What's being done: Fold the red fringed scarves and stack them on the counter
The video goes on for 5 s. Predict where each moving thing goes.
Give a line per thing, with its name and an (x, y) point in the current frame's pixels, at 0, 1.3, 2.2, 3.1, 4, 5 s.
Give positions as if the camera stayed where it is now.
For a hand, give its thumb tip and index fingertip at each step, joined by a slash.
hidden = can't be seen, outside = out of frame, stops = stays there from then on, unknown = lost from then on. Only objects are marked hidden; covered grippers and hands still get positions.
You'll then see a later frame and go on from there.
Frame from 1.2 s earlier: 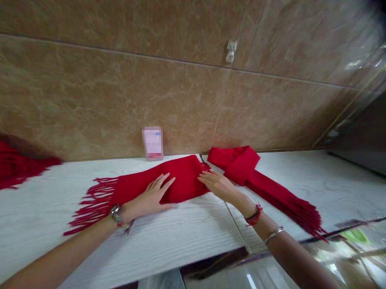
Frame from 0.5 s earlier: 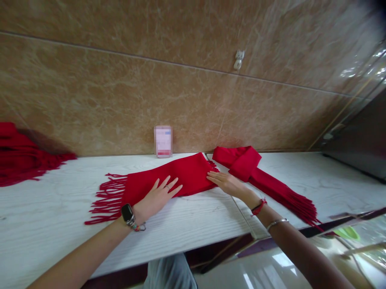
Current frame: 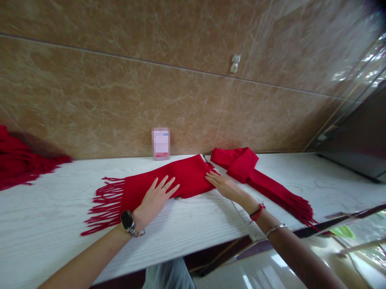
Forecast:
left hand: (162, 195)/(179, 187) (172, 176)/(171, 167) (180, 196)/(179, 172) (173, 198)/(183, 191) (179, 190)/(181, 194) (185, 192)/(176, 175)
right hand: (217, 184)/(205, 178) (190, 188)/(181, 180) (191, 198)/(183, 181) (194, 195)/(187, 185) (194, 188)/(187, 180) (185, 170)/(181, 164)

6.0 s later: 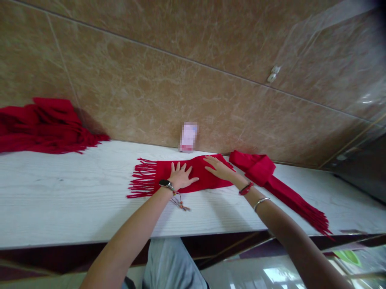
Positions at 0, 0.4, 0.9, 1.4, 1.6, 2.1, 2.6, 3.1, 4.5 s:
red fringed scarf: (187, 174) (193, 173) (194, 172) (194, 171) (194, 171) (194, 170) (194, 171) (195, 172) (198, 173)
left hand: (199, 178)/(192, 167) (180, 182)/(180, 170) (170, 188)/(181, 183) (179, 188)/(183, 184) (180, 185)/(185, 185) (177, 184)/(182, 185) (173, 185)/(175, 184) (167, 187)/(171, 187) (157, 191)/(160, 193)
right hand: (206, 167)/(201, 160) (193, 193)/(182, 184) (206, 189)/(189, 185) (203, 183)/(198, 182) (203, 181)/(199, 180) (205, 181)/(201, 183) (204, 180)/(200, 183) (204, 182)/(198, 182) (191, 190)/(182, 190)

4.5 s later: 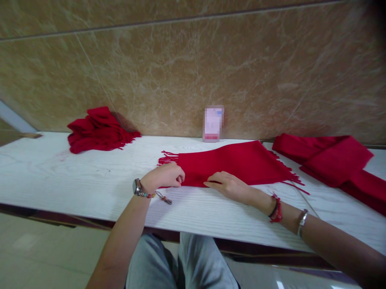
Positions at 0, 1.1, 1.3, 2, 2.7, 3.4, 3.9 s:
left hand: (178, 183)/(181, 186) (192, 181)/(193, 183) (192, 184)/(197, 186) (194, 182)/(201, 179) (190, 169)/(188, 159) (188, 160)/(188, 152) (195, 169)/(199, 161)

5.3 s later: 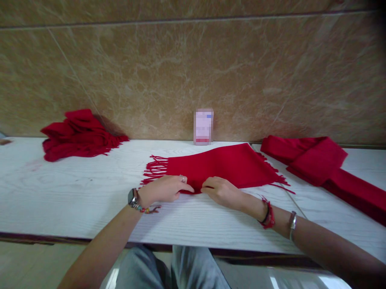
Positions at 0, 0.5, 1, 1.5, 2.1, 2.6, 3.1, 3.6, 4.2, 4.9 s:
left hand: (179, 190)/(194, 192) (194, 189)/(199, 188) (190, 184)/(196, 176) (189, 190)/(177, 166) (183, 198)/(176, 167) (175, 170)/(170, 158) (170, 172)/(172, 162) (160, 177)/(167, 175) (151, 171)/(155, 174) (139, 159)/(143, 159)
right hand: (204, 191)/(202, 193) (213, 181)/(209, 168) (211, 189)/(205, 177) (191, 178)/(184, 168) (185, 178)/(181, 164) (187, 191)/(182, 177) stops

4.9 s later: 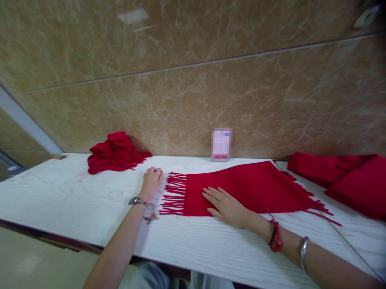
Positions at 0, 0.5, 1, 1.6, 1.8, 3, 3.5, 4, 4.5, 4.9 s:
left hand: (162, 174)/(165, 174) (167, 173)/(168, 177) (168, 176)/(171, 176) (177, 180)/(181, 176) (165, 175)/(165, 179) (167, 180)/(164, 171) (150, 191)/(152, 183) (164, 193)/(168, 185) (154, 186)/(155, 184) (164, 189)/(166, 179)

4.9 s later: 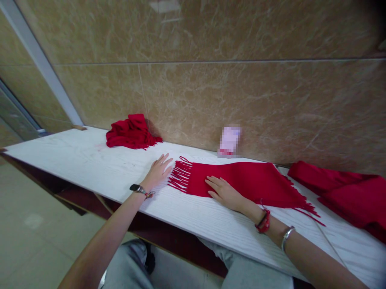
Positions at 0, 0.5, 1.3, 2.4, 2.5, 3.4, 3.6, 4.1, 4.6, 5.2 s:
left hand: (171, 168)/(174, 160) (172, 166)/(173, 158) (189, 166)/(192, 159) (175, 156)/(176, 158) (186, 163)/(189, 160) (177, 168)/(181, 164) (166, 164)/(168, 161) (178, 180)/(181, 164) (174, 171)/(173, 158) (175, 171)/(174, 160)

